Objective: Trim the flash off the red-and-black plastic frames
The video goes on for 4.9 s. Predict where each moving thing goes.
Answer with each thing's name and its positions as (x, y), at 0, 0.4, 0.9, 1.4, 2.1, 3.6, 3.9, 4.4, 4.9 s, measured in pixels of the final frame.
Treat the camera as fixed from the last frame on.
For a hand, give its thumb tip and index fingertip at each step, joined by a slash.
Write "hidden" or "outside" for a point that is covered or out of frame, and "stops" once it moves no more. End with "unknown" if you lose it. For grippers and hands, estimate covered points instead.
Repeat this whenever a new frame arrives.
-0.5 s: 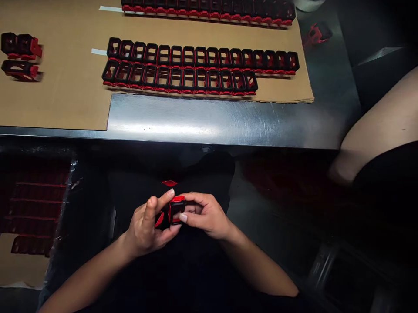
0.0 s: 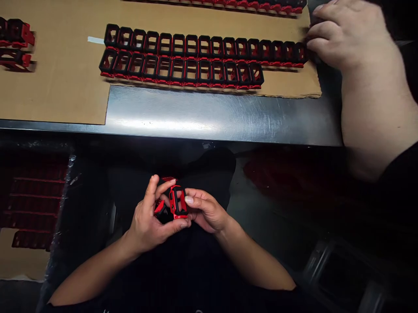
red-and-black plastic frame: (174, 204) (171, 206) (166, 216) stops
left hand: (185, 218)/(158, 172) (178, 216)/(175, 183) (176, 227)/(161, 197) (175, 220)/(165, 206) (175, 223)/(162, 202) (173, 216)/(167, 203) (174, 217)/(167, 203) (176, 223)/(161, 200) (179, 231)/(163, 193)
right hand: (185, 197)/(175, 197) (176, 197)/(173, 199) (174, 212)/(168, 209) (172, 213)/(168, 213) (177, 213)/(167, 216) (174, 213)/(169, 213) (173, 212)/(170, 213) (170, 205)/(170, 215) (181, 203)/(176, 190)

